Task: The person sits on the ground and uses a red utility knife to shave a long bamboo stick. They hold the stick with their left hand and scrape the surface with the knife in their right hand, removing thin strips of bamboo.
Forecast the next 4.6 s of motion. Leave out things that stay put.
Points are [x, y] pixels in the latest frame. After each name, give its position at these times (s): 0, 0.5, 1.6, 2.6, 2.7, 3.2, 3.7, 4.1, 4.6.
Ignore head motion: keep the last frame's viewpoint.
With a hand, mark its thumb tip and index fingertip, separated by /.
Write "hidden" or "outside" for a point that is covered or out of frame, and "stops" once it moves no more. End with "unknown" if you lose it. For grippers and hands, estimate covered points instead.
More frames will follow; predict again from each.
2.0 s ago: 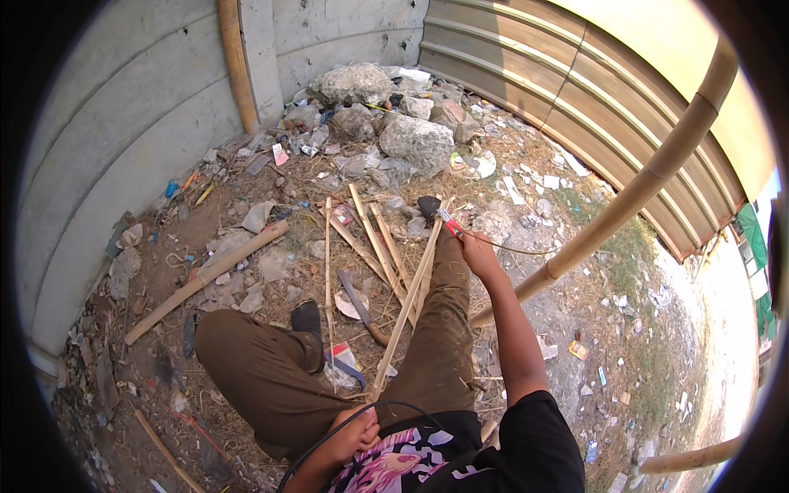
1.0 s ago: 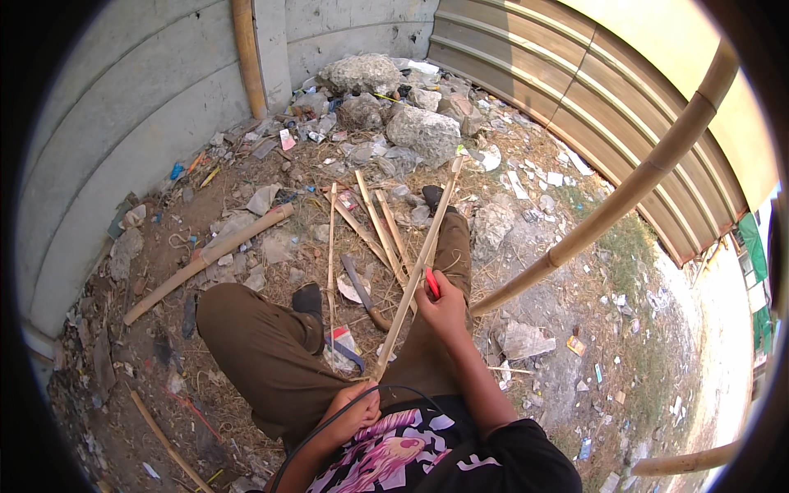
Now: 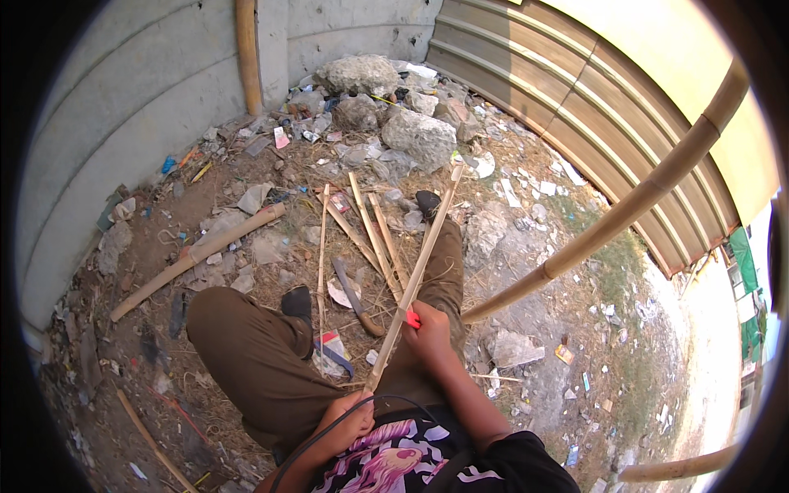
red utility knife: [412, 319] [415, 323] [465, 210] [463, 234] [467, 216] [469, 265] [400, 341] [410, 332] [471, 196]
right hand: [403, 310]/[412, 319] [395, 323]/[402, 327] [446, 210]/[453, 229] [451, 239]/[456, 247] [461, 220]/[466, 227] [452, 262]/[456, 281] [388, 338]/[394, 342] [399, 324]/[407, 328] [465, 203]/[468, 214]

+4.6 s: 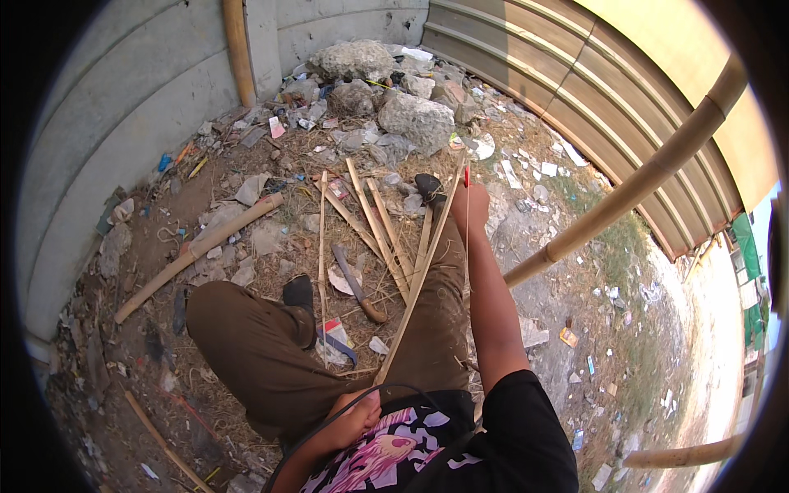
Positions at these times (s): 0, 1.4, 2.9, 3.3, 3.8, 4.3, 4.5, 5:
red utility knife: [467, 179] [452, 204] [439, 273] [411, 325] [457, 204] [413, 306] [413, 300] [439, 230]
right hand: [461, 186]/[465, 197] [444, 205]/[445, 215] [429, 264]/[433, 277] [403, 306]/[414, 313] [449, 199]/[453, 211] [407, 285]/[415, 296] [407, 281]/[414, 294] [430, 221]/[432, 230]

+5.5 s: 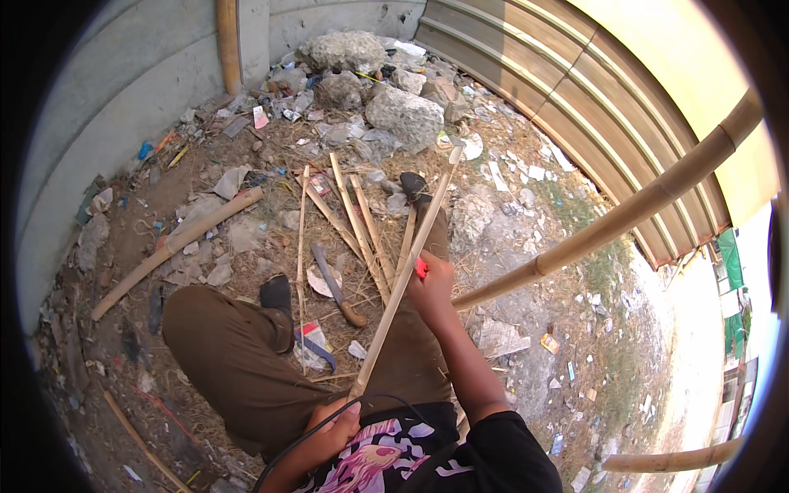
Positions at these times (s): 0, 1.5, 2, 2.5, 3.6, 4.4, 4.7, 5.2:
long split bamboo stick: [404, 275] [387, 267] [383, 266] [387, 261] [396, 270] [389, 271] [390, 271] [389, 280]
red utility knife: [420, 267] [424, 189] [423, 224] [459, 201] [431, 221] [474, 194] [462, 197] [461, 195]
left hand: [356, 406]/[354, 423] [350, 399]/[356, 402] [346, 401]/[345, 415] stops
right hand: [412, 257]/[418, 266] [416, 186]/[422, 191] [407, 238]/[422, 241] [452, 200]/[450, 211] [448, 214]/[443, 232] [454, 188]/[445, 192] [435, 199]/[432, 203] [439, 203]/[437, 204]

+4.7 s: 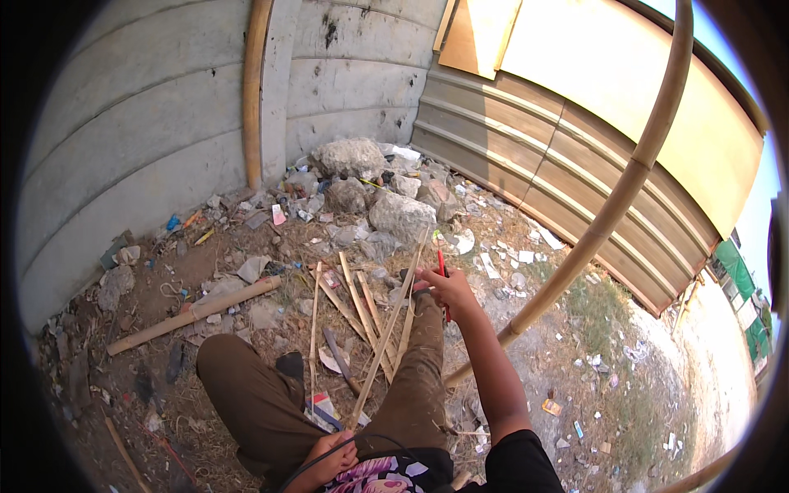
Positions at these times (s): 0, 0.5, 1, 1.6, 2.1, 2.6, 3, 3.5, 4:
long split bamboo stick: [388, 330] [388, 336] [384, 330] [409, 337] [404, 331] [399, 317] [396, 323] [399, 332] [401, 348]
red utility knife: [443, 269] [442, 268] [452, 228] [442, 323] [417, 338] [414, 309] [434, 258] [435, 320] [412, 353]
right hand: [421, 272]/[421, 277] [425, 275]/[425, 277] [450, 243]/[455, 235] [422, 322]/[427, 326] [422, 322]/[421, 337] [418, 293]/[415, 309] [436, 252]/[433, 266] [421, 316]/[424, 331] [409, 344]/[416, 358]

